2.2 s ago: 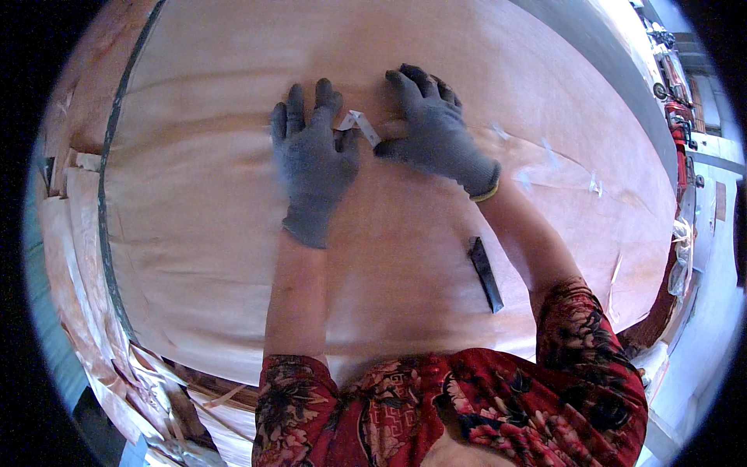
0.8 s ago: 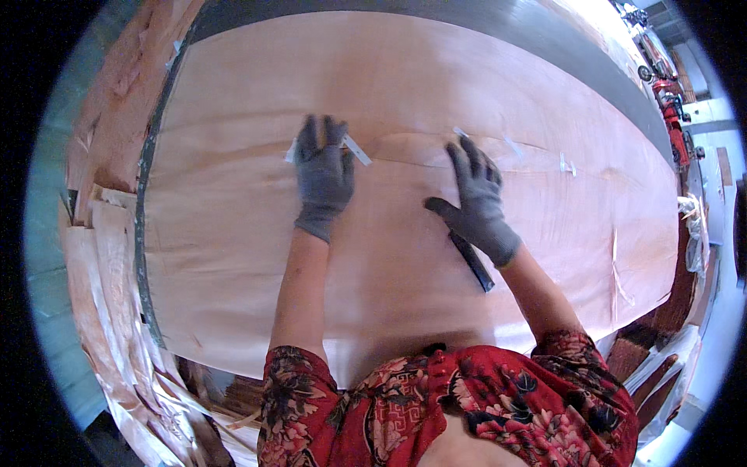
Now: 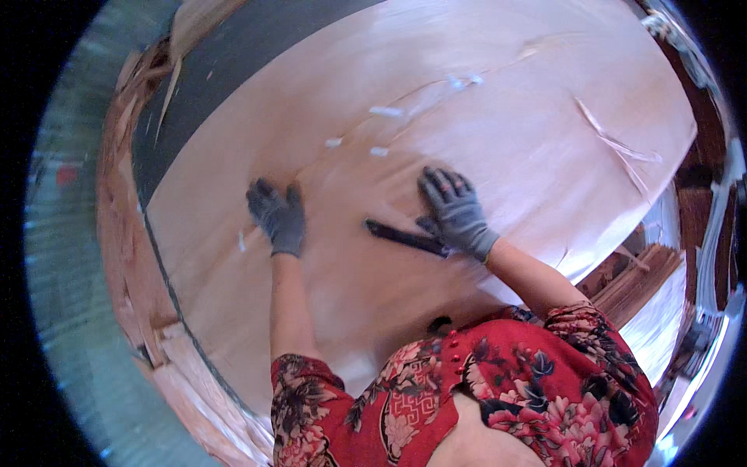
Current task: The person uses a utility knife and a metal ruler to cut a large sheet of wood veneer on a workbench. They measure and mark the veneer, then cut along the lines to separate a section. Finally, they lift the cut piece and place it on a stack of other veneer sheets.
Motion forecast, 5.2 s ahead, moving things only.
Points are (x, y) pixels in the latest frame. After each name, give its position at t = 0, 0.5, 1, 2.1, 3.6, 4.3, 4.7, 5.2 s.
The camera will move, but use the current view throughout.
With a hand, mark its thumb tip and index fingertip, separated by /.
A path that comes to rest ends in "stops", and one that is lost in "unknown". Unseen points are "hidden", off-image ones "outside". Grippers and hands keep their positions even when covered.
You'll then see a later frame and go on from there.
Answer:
thin veneer scraps: (613, 142) (613, 142) (627, 163) (491, 363) hidden hidden hidden hidden
left hand: (293, 189)/(260, 183) (345, 229)/(308, 218) (363, 232)/(326, 222) (310, 137)/(293, 132) (577, 59)/(566, 32) (587, 53)/(582, 33) (599, 45)/(586, 31) (628, 52)/(621, 38)
right hand: (422, 220)/(426, 179) (401, 215)/(407, 178) (588, 132)/(607, 124) (488, 384)/(487, 387) (586, 309)/(583, 311) (683, 200)/(680, 200) (678, 169)/(675, 170) (672, 86)/(670, 87)

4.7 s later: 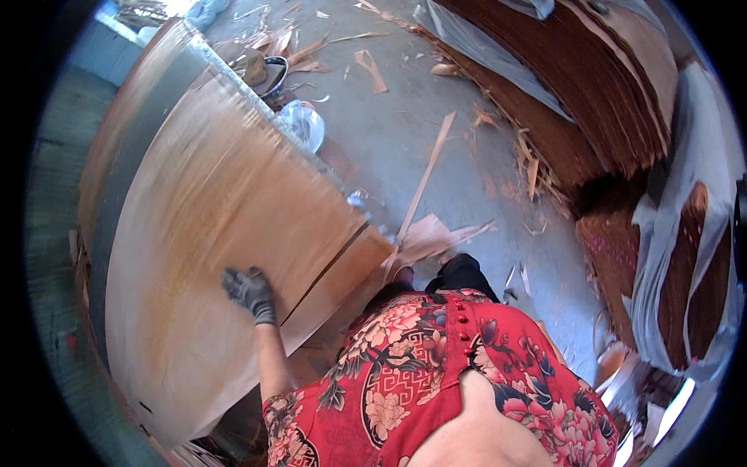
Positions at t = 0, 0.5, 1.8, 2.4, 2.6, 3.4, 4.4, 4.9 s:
long white tape strip: hidden hidden (297, 79) (265, 49) (267, 58) (250, 91) (288, 102) (288, 64)
yellow-brown sponge: (251, 68) (251, 68) (251, 68) (251, 68) (251, 68) (251, 68) (256, 84) (256, 64)
left hand: (252, 268)/(228, 269) (297, 235)/(270, 230) (299, 101)/(298, 105) (285, 56)/(273, 66) (288, 58)/(286, 65) (266, 97)/(270, 95) (319, 115)/(323, 114) (298, 68)/(306, 73)
right hand: (506, 296)/(506, 291) (501, 128)/(499, 130) (302, 56)/(302, 60) (283, 46)/(262, 57) (294, 55)/(265, 68) (269, 52)/(255, 61) (263, 88)/(262, 88) (290, 52)/(284, 70)

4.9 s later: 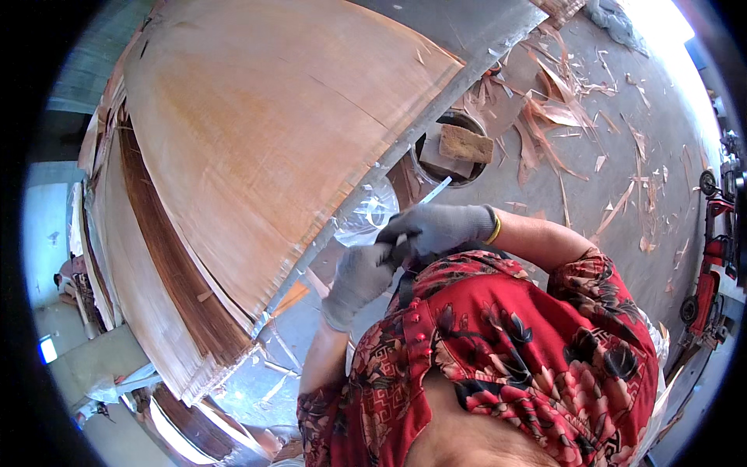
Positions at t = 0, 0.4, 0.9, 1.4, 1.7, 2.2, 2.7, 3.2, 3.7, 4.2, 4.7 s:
long white tape strip: (400, 241) (411, 190) (422, 137) (439, 135) (432, 132) (436, 141) (407, 131) (366, 101) (361, 92) (371, 95) (337, 50)
left hand: (395, 255)/(393, 261) (410, 179)/(399, 187) (403, 164)/(395, 176) (364, 129)/(338, 93) (372, 137)/(355, 99) (372, 136)/(368, 116) (374, 140)/(368, 118) (366, 118)/(351, 100) (366, 117)/(360, 98) (331, 97)/(318, 79) (342, 98)/(341, 85)
right hand: (401, 256)/(380, 245) (422, 188)/(414, 190) (455, 129)/(439, 108) (450, 120)/(445, 135) (447, 114)/(438, 122) (429, 115)/(436, 127) (350, 108)/(365, 105) (368, 99)/(376, 100) (311, 83)/(330, 79) (331, 77)/(337, 77) (335, 24)/(328, 25)

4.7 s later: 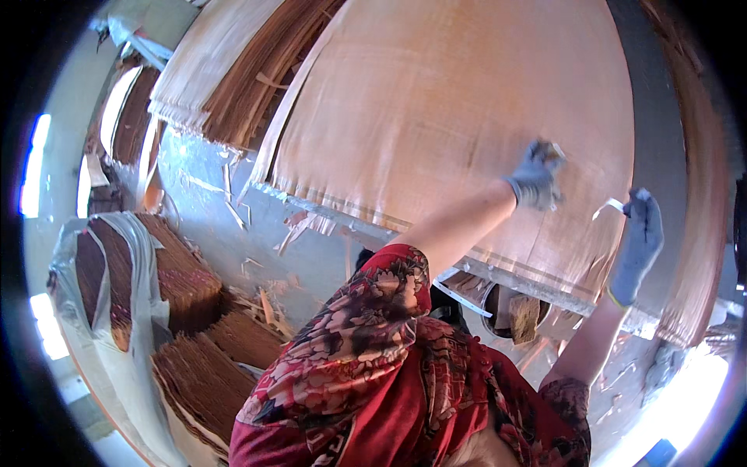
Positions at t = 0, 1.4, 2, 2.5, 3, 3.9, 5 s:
long white tape strip: (609, 204) (364, 104) (364, 105) (372, 135) (285, 170) (296, 174) (305, 136)
left hand: (552, 192)/(563, 186) (314, 104)/(298, 75) (318, 107)/(305, 76) (332, 102)/(337, 83) (262, 191)/(233, 171) (281, 191)/(268, 163) (297, 154)/(273, 127)
right hand: (635, 201)/(633, 191) (323, 84)/(343, 87) (327, 86)/(348, 85) (342, 105)/(349, 114) (285, 168)/(298, 171) (302, 172)/(320, 171) (304, 135)/(321, 137)

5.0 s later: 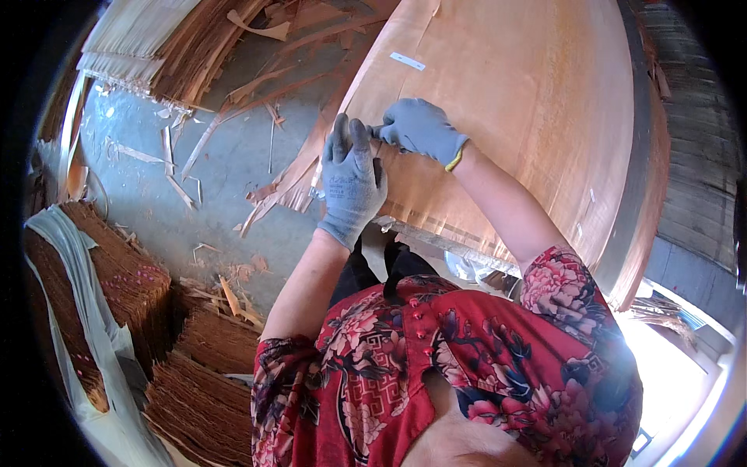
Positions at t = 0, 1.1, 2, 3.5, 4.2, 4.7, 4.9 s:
long white tape strip: (373, 132) (416, 161) (417, 149) (381, 177) (355, 179) (366, 185) (366, 181)
left hand: (370, 161)/(351, 120) (395, 98)/(373, 55) (381, 153)/(357, 90) (317, 149)/(255, 119) (348, 208)/(343, 169) stops
right hand: (377, 132)/(394, 137) (395, 147)/(407, 157) (396, 137)/(406, 147) (390, 184)/(388, 186) (370, 181)/(372, 183) (377, 187)/(386, 190) (377, 186)/(386, 188)

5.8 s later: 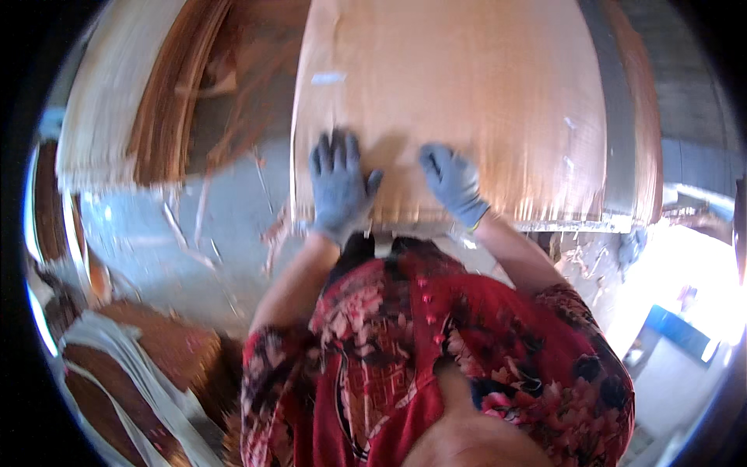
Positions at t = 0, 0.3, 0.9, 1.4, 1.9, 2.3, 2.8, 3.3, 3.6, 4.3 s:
left hand: (377, 173)/(350, 136) (376, 177)/(348, 140) (376, 177)/(348, 138) (223, 185)/(227, 179) (154, 180)/(156, 176) (167, 117)/(166, 120) outside outside outside outside
right hand: (419, 162)/(426, 155) (422, 164)/(425, 158) (429, 132)/(433, 125) (457, 138)/(464, 129) (441, 125)/(450, 114) outside outside outside outside unknown

